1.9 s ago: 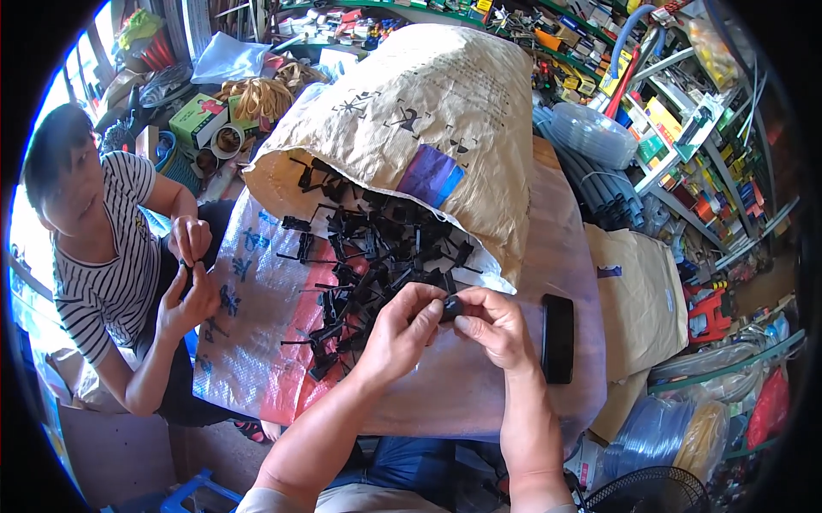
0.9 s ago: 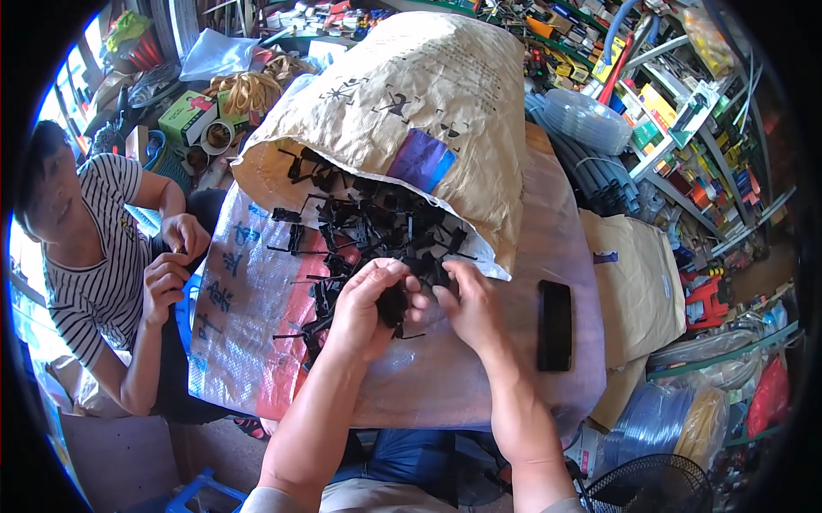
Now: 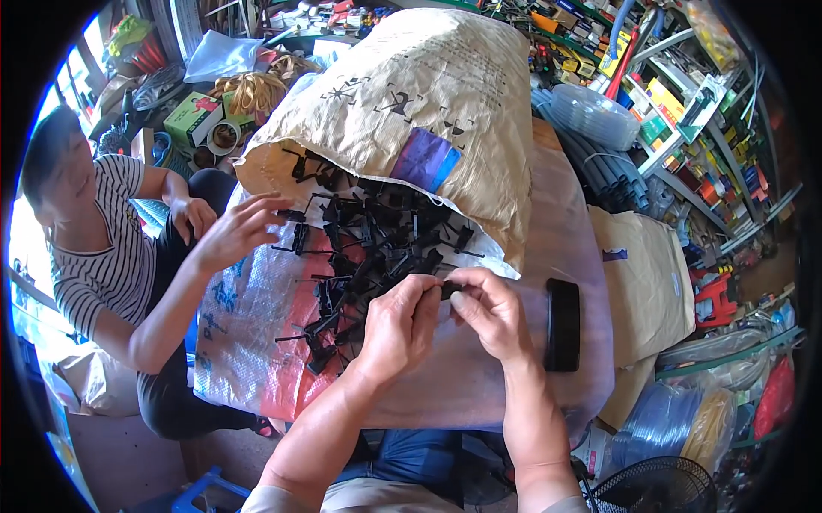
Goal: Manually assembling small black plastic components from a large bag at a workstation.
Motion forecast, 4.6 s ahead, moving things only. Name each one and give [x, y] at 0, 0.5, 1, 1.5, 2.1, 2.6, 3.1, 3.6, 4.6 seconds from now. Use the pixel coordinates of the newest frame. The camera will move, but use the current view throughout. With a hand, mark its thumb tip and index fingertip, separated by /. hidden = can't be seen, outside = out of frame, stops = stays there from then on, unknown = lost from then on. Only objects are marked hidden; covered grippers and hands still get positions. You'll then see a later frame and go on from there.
bunch of black plastic parts: [428, 300] [430, 306] [432, 313] [436, 317] [383, 312] [415, 299] [418, 304] [418, 300] [435, 322]
black plastic part with stems: [448, 290] [449, 296] [455, 298] [447, 308] hidden hidden hidden hidden hidden
black plastic part with stems: hidden hidden hidden hidden [429, 273] [443, 280] [446, 290] [448, 283] [447, 312]
left hand: [437, 298]/[436, 283] [440, 306]/[441, 297] [453, 311]/[450, 285] [443, 325]/[440, 299] [378, 259]/[384, 268] [439, 301]/[437, 274] [442, 302]/[440, 290] [438, 298]/[435, 288] [441, 330]/[442, 302]
right hand: [454, 297]/[451, 282] [458, 302]/[453, 293] [464, 308]/[462, 305] [457, 319]/[453, 314] [438, 285]/[442, 282] [447, 286]/[454, 267] [457, 295]/[451, 282] [455, 300]/[455, 281] [460, 323]/[457, 321]

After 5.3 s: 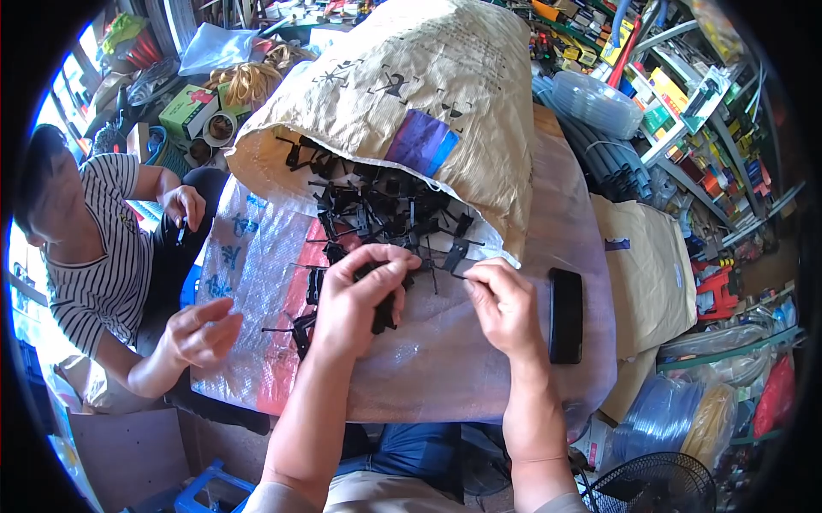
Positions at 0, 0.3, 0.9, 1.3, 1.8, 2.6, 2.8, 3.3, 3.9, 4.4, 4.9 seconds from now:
bunch of black plastic parts: [381, 301] [397, 287] [396, 309] [419, 304] [425, 308] [403, 341] [411, 334] [414, 300] [357, 283] [304, 468] [286, 403]
black plastic part with stems: [455, 258] [434, 287] [432, 284] [443, 291] [443, 295] hidden hidden hidden hidden hidden hidden
black plastic part with stems: hidden hidden hidden hidden hidden hidden hidden hidden hidden [450, 255] [466, 250]
left hand: [398, 262]/[407, 259] [425, 288]/[421, 271] [427, 296]/[427, 280] [438, 310]/[438, 276] [440, 314]/[435, 287] [434, 294]/[442, 302] [445, 291]/[451, 289] [444, 293]/[445, 279] [338, 242]/[356, 238] [317, 487]/[333, 477] [275, 395]/[281, 398]
right hand: [472, 280]/[473, 275] [447, 300]/[441, 296] [454, 303]/[462, 293] [452, 303]/[455, 298] [454, 308]/[456, 302] [464, 303]/[458, 278] [472, 294]/[467, 285] [463, 289]/[455, 278] [436, 287]/[441, 267] [475, 274]/[465, 267] [485, 267]/[475, 265]

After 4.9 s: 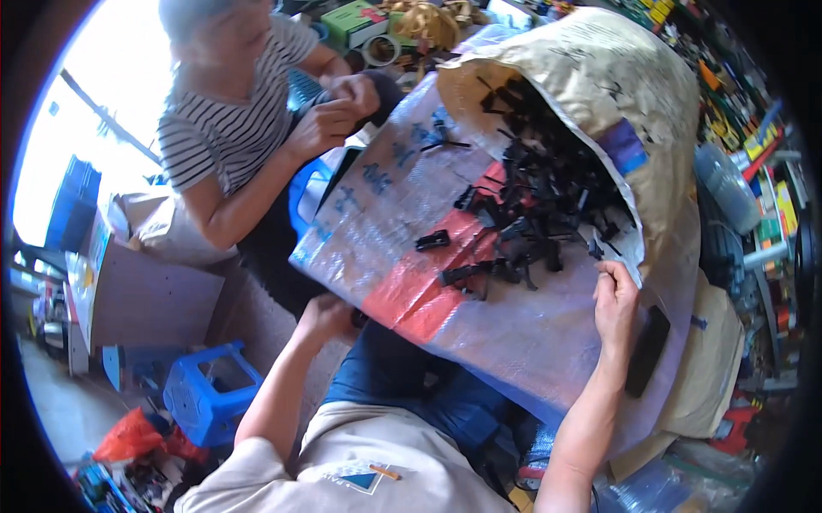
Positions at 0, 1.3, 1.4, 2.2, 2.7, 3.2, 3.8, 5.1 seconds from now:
black plastic part with stems: [596, 250] [596, 266] [596, 269] [589, 232] [581, 270] hidden hidden hidden
black plastic part with stems: hidden hidden hidden hidden hidden [553, 259] [600, 263] [582, 263]
bunch of black plastic parts: hidden hidden hidden hidden hidden [535, 206] [565, 248] [567, 264]
left hand: [350, 306]/[351, 311] [589, 277]/[600, 263] [589, 280]/[598, 267] [586, 234]/[589, 225] [573, 284]/[582, 265] [550, 174]/[551, 188] [595, 279]/[584, 254] [577, 274]/[585, 251]
right hand: [606, 273]/[597, 267] [604, 277]/[609, 265] [602, 279]/[608, 269] [591, 284]/[596, 276] [589, 285]/[589, 289] [552, 270]/[565, 251] [617, 274]/[614, 259] [591, 277]/[587, 274]

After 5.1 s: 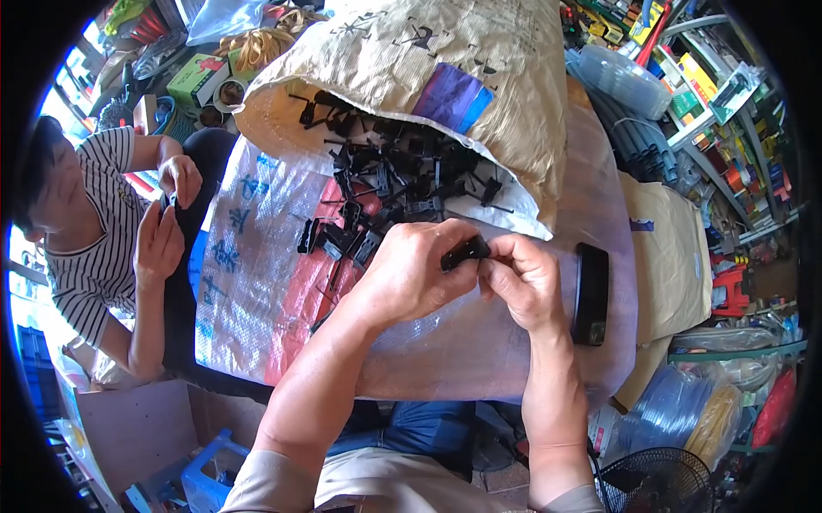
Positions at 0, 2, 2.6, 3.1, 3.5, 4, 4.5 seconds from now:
bunch of black plastic parts: [451, 259] [454, 258] [450, 257] [440, 248] [447, 254] [388, 224] [389, 239]
black plastic part with stems: hidden [487, 248] [479, 243] [486, 240] [469, 245] hidden hidden
black plastic part with stems: hidden hidden hidden hidden hidden [492, 241] [495, 220]
left hand: [465, 267]/[468, 235] [479, 272]/[478, 239] [472, 253]/[469, 246] [479, 248]/[479, 240] [463, 263]/[458, 239] [374, 170]/[396, 176] [393, 194]/[395, 199]
right hand: [484, 262]/[480, 259] [512, 222]/[501, 244] [492, 250]/[483, 237] [495, 252]/[487, 246] [476, 263]/[472, 254] [489, 242]/[493, 223] [522, 220]/[501, 207]

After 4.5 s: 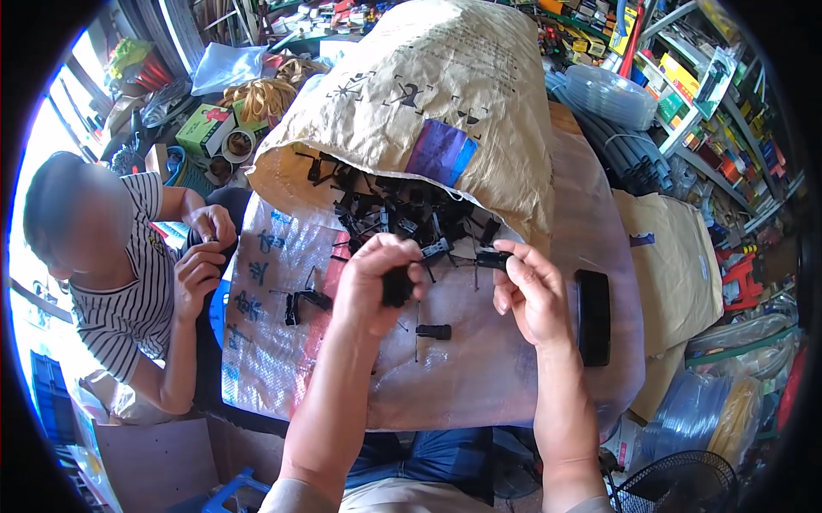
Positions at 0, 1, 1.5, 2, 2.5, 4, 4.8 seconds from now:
bunch of black plastic parts: [397, 285] [452, 292] [441, 286] [430, 280] [420, 274] [450, 318] [462, 293]
black plastic part with stems: [492, 259] [478, 277] [481, 279] [487, 284] hidden hidden hidden
black plastic part with stems: hidden hidden hidden hidden [482, 254] [479, 278] [478, 286]
left hand: [397, 245]/[399, 249] [474, 288]/[474, 280] [474, 281]/[477, 276] [484, 300]/[483, 277] [435, 237]/[426, 244] [470, 276]/[474, 277] [476, 297]/[479, 282]
right hand: [516, 256]/[497, 246] [489, 282]/[485, 274] [487, 287]/[486, 280] [500, 287]/[496, 290] [505, 272]/[494, 264] [493, 288]/[487, 276] [492, 289]/[487, 282]

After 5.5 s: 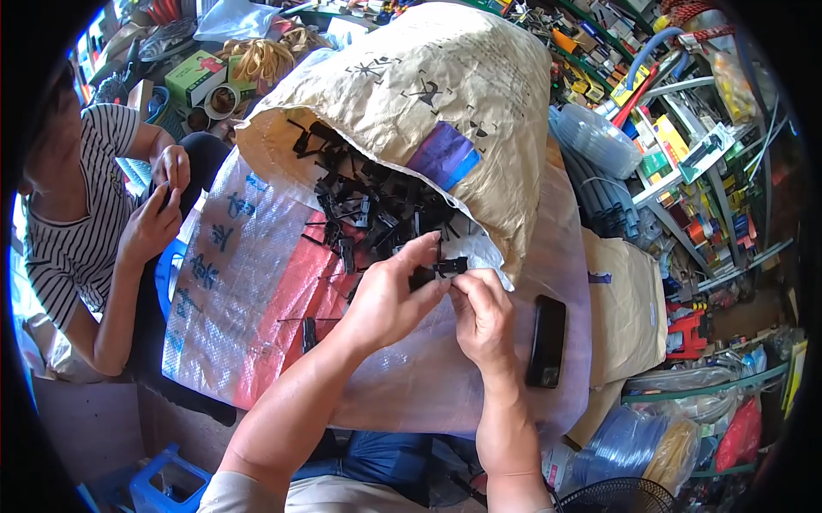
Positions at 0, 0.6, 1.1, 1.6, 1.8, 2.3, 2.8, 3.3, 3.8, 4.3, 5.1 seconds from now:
bunch of black plastic parts: [420, 276] [403, 263] [434, 299] [417, 277] [401, 305] [431, 296] [300, 328] [223, 395] hidden hidden hidden
black plastic part with stems: [451, 265] [454, 281] [459, 287] [454, 265] [432, 258] [446, 290] hidden hidden hidden hidden hidden
black plastic part with stems: [310, 335] [310, 335] [310, 335] [310, 335] [310, 335] [310, 335] [310, 335] [310, 335] [305, 328] [442, 280] [452, 295]
left hand: [441, 281]/[432, 238] [434, 270]/[428, 242] [450, 299]/[449, 288] [442, 281]/[442, 270] [425, 266]/[434, 254] [439, 311]/[440, 282] [280, 293]/[320, 242] [200, 386]/[219, 386] [316, 334]/[288, 305] [430, 290]/[420, 268] [449, 315]/[443, 282]
right hand: [457, 289]/[457, 279] [466, 289]/[469, 278] [469, 296]/[467, 285] [468, 288]/[472, 271] [461, 303]/[460, 294] [452, 302]/[453, 301] [479, 285]/[474, 275] [450, 287]/[446, 284] [432, 299]/[431, 297] [460, 292]/[454, 278] [471, 294]/[464, 282]

